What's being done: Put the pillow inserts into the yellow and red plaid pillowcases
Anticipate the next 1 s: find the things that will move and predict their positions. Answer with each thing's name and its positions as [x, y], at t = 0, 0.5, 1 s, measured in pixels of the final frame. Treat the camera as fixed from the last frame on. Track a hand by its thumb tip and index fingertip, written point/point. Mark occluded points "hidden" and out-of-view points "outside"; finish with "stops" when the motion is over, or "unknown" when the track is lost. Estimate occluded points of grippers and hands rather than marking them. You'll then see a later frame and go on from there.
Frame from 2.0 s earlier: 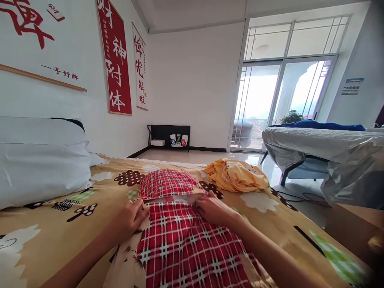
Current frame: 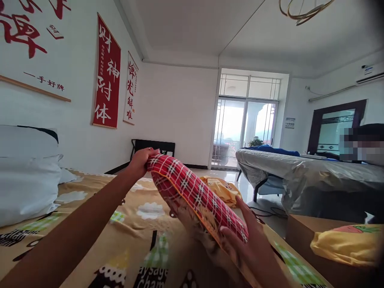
red plaid pillowcase with pillow insert: [198, 206] [188, 167] [178, 185]
right hand: [221, 224]/[228, 198] [210, 157]/[210, 154] [199, 137]/[197, 140]

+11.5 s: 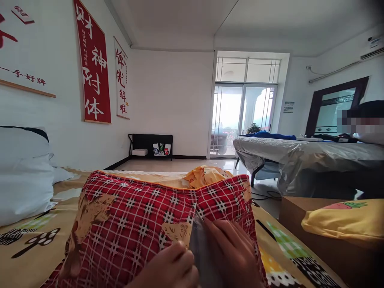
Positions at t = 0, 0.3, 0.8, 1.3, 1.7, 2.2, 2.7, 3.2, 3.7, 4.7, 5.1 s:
red plaid pillowcase with pillow insert: [163, 232] [166, 239] [163, 235] [164, 234] [164, 240] [163, 237] [164, 235] [167, 235] [164, 237] [161, 237] [160, 237]
right hand: [215, 229]/[204, 221] [213, 237]/[202, 228] [196, 212]/[193, 212] [196, 217]/[191, 221] [199, 213]/[194, 219] [206, 218]/[197, 221] [205, 251]/[195, 257] [206, 271]/[197, 278] [202, 270]/[194, 271] [207, 281]/[202, 284] [206, 279]/[199, 281]

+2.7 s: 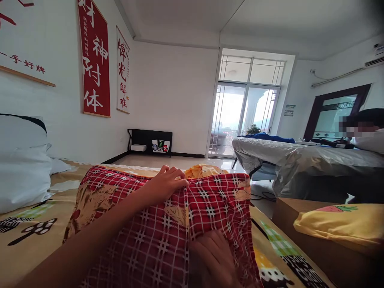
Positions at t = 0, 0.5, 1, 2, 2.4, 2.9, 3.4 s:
left hand: [180, 184]/[185, 187] [176, 184]/[186, 183] [189, 236]/[187, 237] [193, 276]/[193, 270] [189, 264]/[189, 268] [191, 273]/[187, 272] [187, 267]/[185, 269]
right hand: [202, 246]/[192, 251] [201, 265]/[192, 271] [197, 263]/[189, 264] [202, 274]/[196, 277] [200, 272]/[194, 274] [196, 272]/[192, 278] [193, 277]/[188, 281]

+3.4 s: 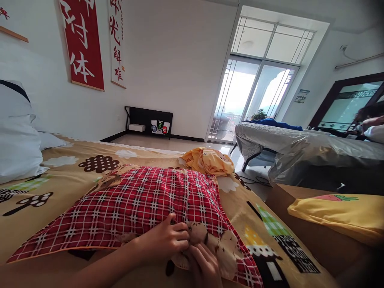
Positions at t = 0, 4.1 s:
red plaid pillowcase with pillow insert: [155, 212] [156, 200]
left hand: [185, 246]/[182, 247] [162, 169]/[161, 167]
right hand: [190, 253]/[185, 256] [169, 172]/[170, 169]

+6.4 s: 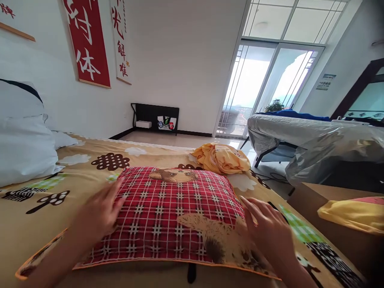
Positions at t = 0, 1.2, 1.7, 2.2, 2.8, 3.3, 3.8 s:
red plaid pillowcase with pillow insert: [171, 214] [170, 218] [171, 218] [172, 218] [169, 221] [168, 223] [174, 215]
right hand: [244, 209]/[236, 200] [192, 177]/[192, 179] [205, 178]/[205, 181] [218, 183]/[219, 180] [222, 218]/[221, 200] [261, 273]/[255, 248] [256, 243]/[255, 216]

